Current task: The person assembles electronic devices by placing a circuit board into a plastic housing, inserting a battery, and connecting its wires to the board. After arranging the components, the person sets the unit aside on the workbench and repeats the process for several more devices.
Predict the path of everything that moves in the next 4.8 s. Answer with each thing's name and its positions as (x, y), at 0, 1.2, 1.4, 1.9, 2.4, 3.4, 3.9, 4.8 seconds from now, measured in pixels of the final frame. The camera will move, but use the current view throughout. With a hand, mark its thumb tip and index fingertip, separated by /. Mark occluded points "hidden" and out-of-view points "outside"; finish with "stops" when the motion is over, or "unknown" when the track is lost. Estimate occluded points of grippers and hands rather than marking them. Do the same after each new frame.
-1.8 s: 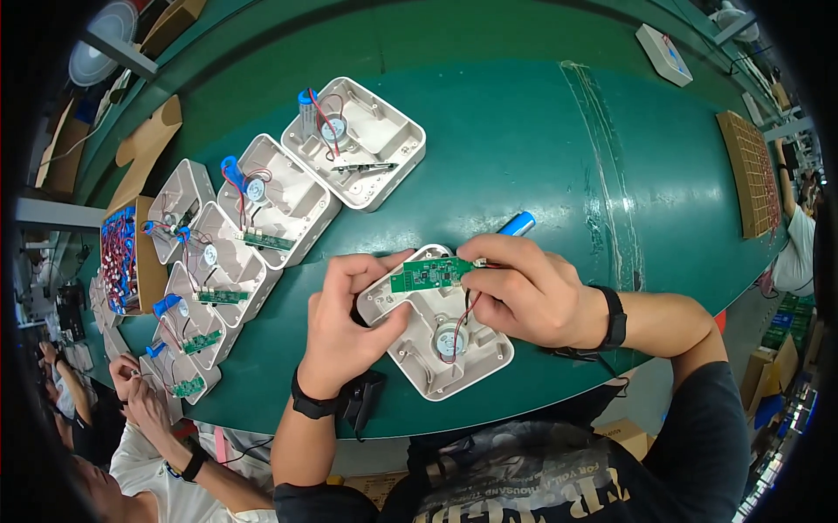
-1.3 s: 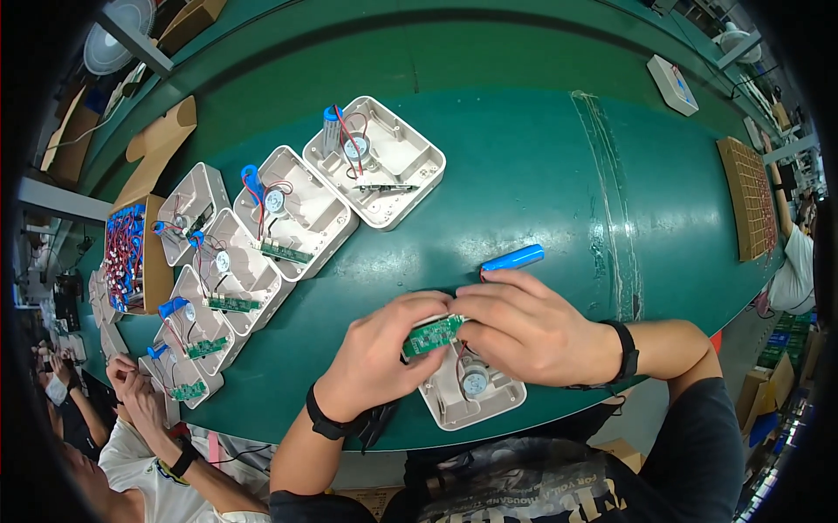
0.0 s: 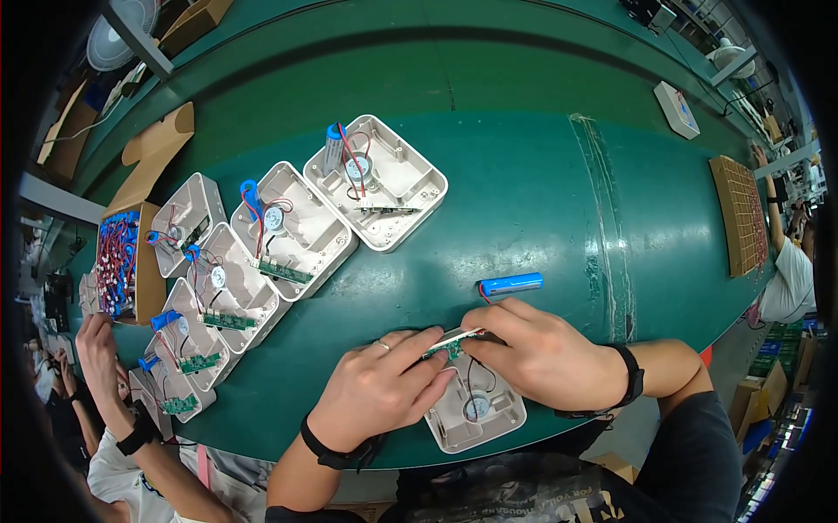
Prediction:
white plastic housing: (469, 395) (469, 400) (463, 404) (467, 424) (453, 422) (459, 430) (454, 432) (440, 439)
green circuit board: (446, 348) (451, 349) (435, 337) (436, 326) (439, 325) (441, 321) (438, 324) (436, 329)
blue cylindrical battery: (511, 284) (497, 296) (495, 289) (518, 285) (518, 285) (519, 290) (497, 373) (460, 366)
left hand: (438, 372)/(438, 361) (436, 370)/(430, 363) (429, 359)/(422, 356) (430, 347)/(419, 346) (436, 343)/(422, 342) (438, 340)/(424, 338) (438, 341)/(424, 338) (433, 348)/(418, 346)
right hand: (489, 360)/(476, 350) (507, 331)/(487, 318) (511, 300)/(493, 283) (477, 384)/(475, 358) (489, 376)/(476, 352) (516, 290)/(507, 263) (488, 362)/(480, 332) (479, 349)/(470, 329)

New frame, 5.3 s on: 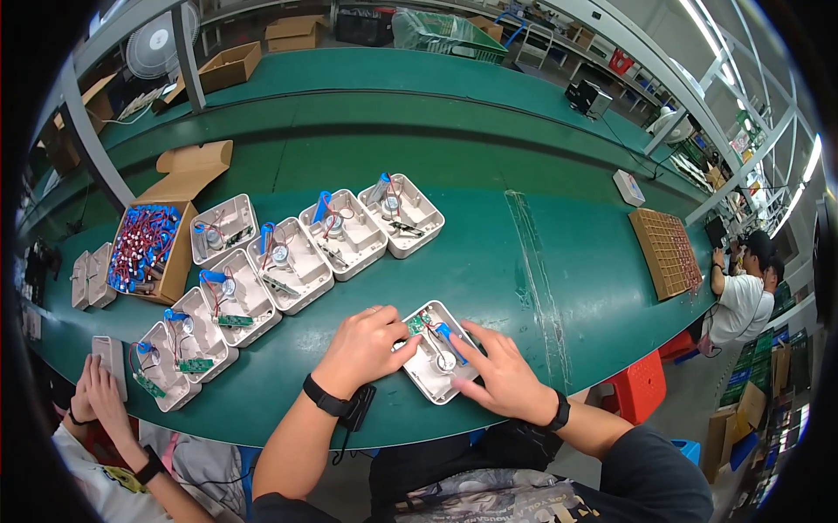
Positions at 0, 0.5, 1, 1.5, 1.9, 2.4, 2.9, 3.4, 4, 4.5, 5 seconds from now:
white plastic housing: (437, 353) (444, 351) (505, 203) (495, 160) (539, 168) stops
white plastic housing: (401, 214) (401, 214) (401, 214) (419, 274) (433, 334) (450, 332) (454, 334) (454, 329) (468, 337) stops
green circuit board: (405, 229) (405, 229) (405, 229) (412, 254) (419, 276) (429, 305) (438, 309) (440, 302) (443, 320) stops
blue cylindrical battery: (452, 341) (453, 333) (517, 201) (510, 161) (549, 169) stops
blue cylindrical battery: (381, 187) (381, 187) (381, 187) (435, 243) (467, 334) (484, 279) (460, 296) hidden hidden (470, 286) (471, 306)
left hand: (415, 339)/(403, 340) (414, 338)/(405, 327) (404, 292)/(392, 248) (400, 312)/(384, 290) (393, 329)/(383, 324) (418, 322)/(414, 313) (424, 313)/(425, 289) (416, 349)/(403, 301) (437, 343)/(431, 301) (440, 348)/(441, 338) (437, 346)/(438, 339)
right hand: (451, 388)/(451, 338) (434, 403)/(455, 334) (492, 233)/(509, 201) (474, 192)/(499, 169) (458, 346)/(445, 320) (478, 292)/(466, 284) (462, 322)/(453, 311) (467, 317)/(465, 305) (471, 324)/(465, 311) (478, 328)/(465, 318) (478, 320)/(463, 308)

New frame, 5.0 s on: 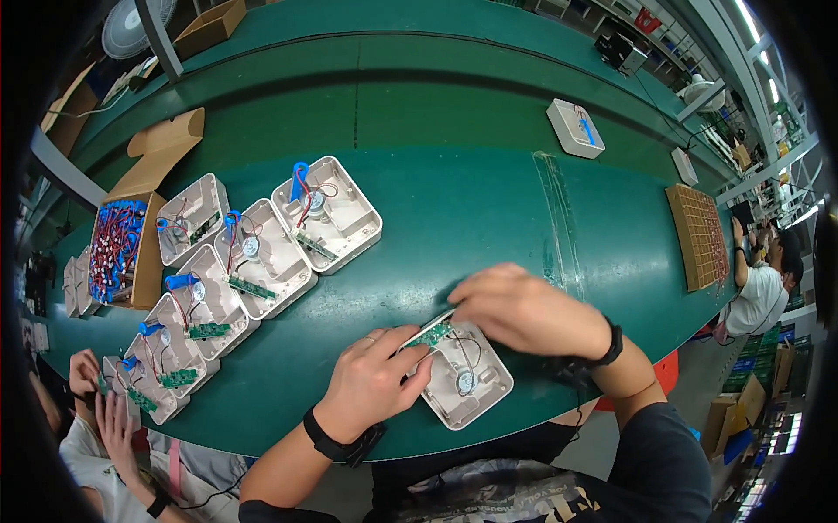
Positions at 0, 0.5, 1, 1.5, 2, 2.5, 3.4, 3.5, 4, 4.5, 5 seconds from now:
white plastic housing: (460, 370) (453, 366) (414, 391) (358, 417) (323, 426) (321, 427) (317, 432) stops
green circuit board: (429, 336) (414, 341) (387, 354) (332, 380) (299, 390) stops
blue cylindrical battery: (473, 295) (476, 300) (450, 293) (450, 293) (450, 293) (450, 293) (418, 304) (419, 307) (428, 354) (401, 349) (388, 366)
left hand: (424, 358)/(425, 351) (416, 351)/(413, 347) (395, 366)/(390, 364) (352, 388)/(344, 387) (323, 398)/(316, 396) (321, 399)/(313, 396) stops
right hand: (473, 332)/(456, 317) (487, 323)/(475, 299) (457, 373)/(445, 350) (409, 400)/(391, 385) (379, 415)/(362, 392) (372, 417)/(354, 396) (380, 369)/(365, 337) (381, 370)/(364, 334) (368, 411)/(343, 380) (358, 397)/(340, 366) (378, 441)/(359, 415)

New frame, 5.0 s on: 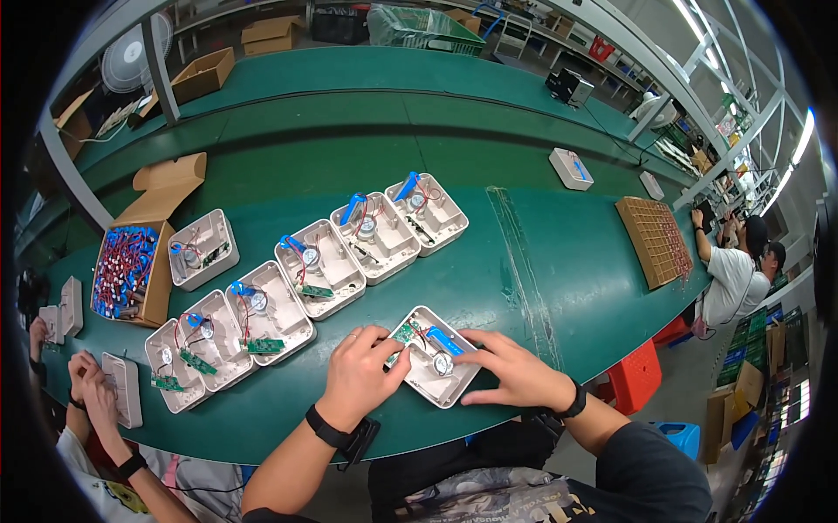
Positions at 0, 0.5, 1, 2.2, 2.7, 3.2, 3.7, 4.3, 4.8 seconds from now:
white plastic housing: (433, 357) (498, 260) (484, 151) (567, 152) stops
white plastic housing: (427, 213) (427, 213) (427, 213) (433, 354) (451, 357) (451, 339) (491, 319) (504, 326) (511, 329)
green circuit board: (420, 230) (420, 230) (420, 230) (407, 328) (440, 321) (453, 301) (501, 288) (506, 288) (491, 304)
blue cylindrical battery: (444, 341) (508, 258) (495, 155) (585, 154) stops
blue cylindrical battery: (407, 186) (407, 186) (407, 186) (470, 326) (501, 305) (523, 289) (539, 277) stops
left hand: (404, 354)/(397, 349) (376, 332)/(364, 303) (379, 332)/(366, 306) (401, 341)/(400, 325) (417, 332)/(413, 322) (425, 344)/(403, 309) (465, 321)/(455, 292) (474, 329)/(475, 294) (482, 328)/(480, 300)
right hand: (462, 383)/(452, 353) (517, 300)/(520, 287) (483, 178)/(487, 165) (461, 332)/(447, 309) (459, 341)/(443, 332) (467, 318)/(461, 306) (512, 315)/(514, 304) (525, 301)/(525, 292) (511, 310)/(507, 299)

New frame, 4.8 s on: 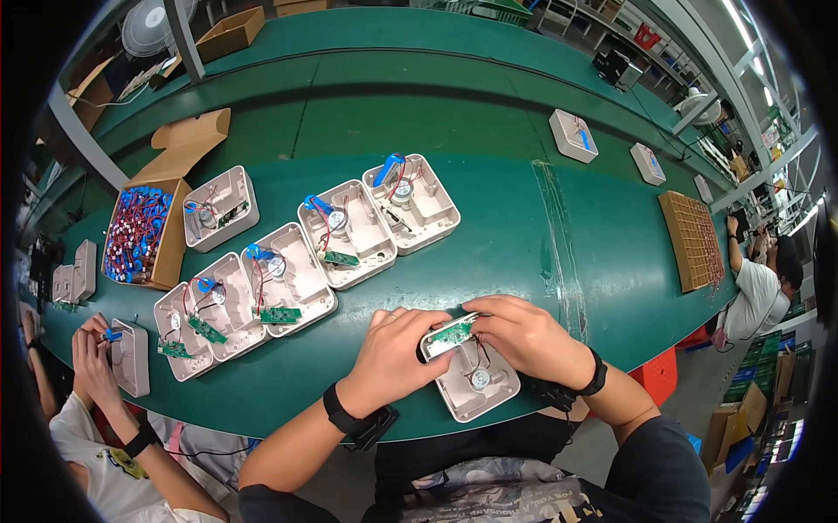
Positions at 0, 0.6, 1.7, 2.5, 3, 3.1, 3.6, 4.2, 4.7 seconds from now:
white plastic housing: (471, 369) (470, 372) (461, 354) (468, 353) stops
green circuit board: (450, 335) (450, 335) (436, 330) stops
blue cylindrical battery: (523, 306) (523, 306) (523, 306) (498, 312) (507, 321) (497, 336) (482, 338) (492, 351) (481, 338)
left hand: (444, 355)/(445, 323) (444, 355)/(450, 346) (437, 344)/(436, 336) stops
right hand: (481, 341)/(477, 329) (477, 340)/(473, 331) (475, 364)/(470, 342) (499, 352)/(493, 327) (505, 338)/(499, 312) (497, 351)/(494, 326) (485, 349)/(487, 332) (471, 326)/(468, 311) (486, 351)/(481, 308)

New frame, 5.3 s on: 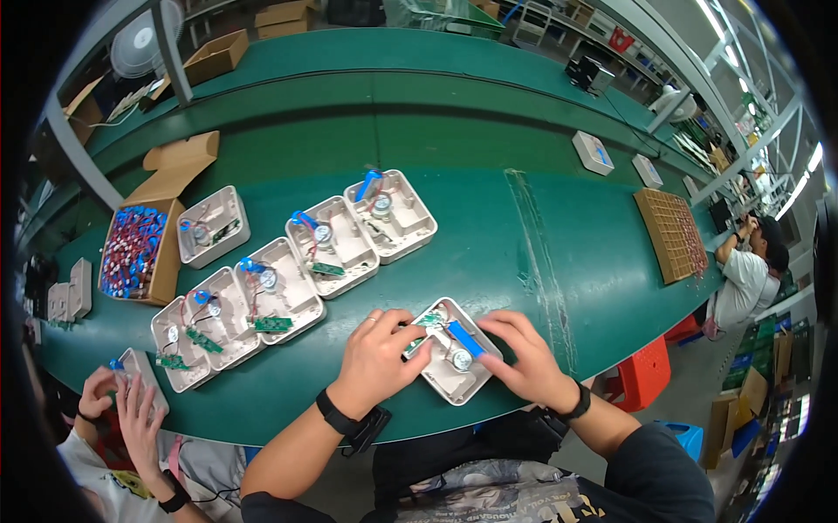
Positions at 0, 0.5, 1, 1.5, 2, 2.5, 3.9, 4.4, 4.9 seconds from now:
white plastic housing: (452, 350) (465, 322) (486, 139) (513, 131) stops
white plastic housing: (390, 214) (390, 214) (401, 211) (418, 310) (453, 307) (468, 320) (484, 339) (481, 329) (494, 339)
green circuit board: (423, 327) (439, 298) hidden hidden hidden hidden hidden hidden hidden
green circuit board: (380, 233) (380, 233) hidden hidden hidden (459, 286) (475, 308) (484, 297) (485, 301)
blue cylindrical battery: (465, 339) (483, 315) (500, 140) (526, 133) stops
blue cylindrical battery: (367, 184) (367, 184) (379, 187) (452, 288) (495, 280) (508, 266) (505, 290) (515, 271) (515, 271)
left hand: (423, 346)/(420, 332) (380, 308)/(383, 266) (426, 284)/(421, 238) (403, 321)/(394, 300) (435, 301)/(425, 291) (445, 294)/(439, 287) (460, 316)/(463, 292) (453, 349)/(431, 309) (464, 330)/(458, 297)
right hand: (479, 357)/(478, 322) (496, 362)/(500, 347) (503, 160)/(509, 154) (462, 180)/(465, 163) (495, 298)/(485, 272) (507, 266)/(503, 268) (492, 321)/(479, 313) (503, 313)/(504, 304) (506, 313)/(507, 303)

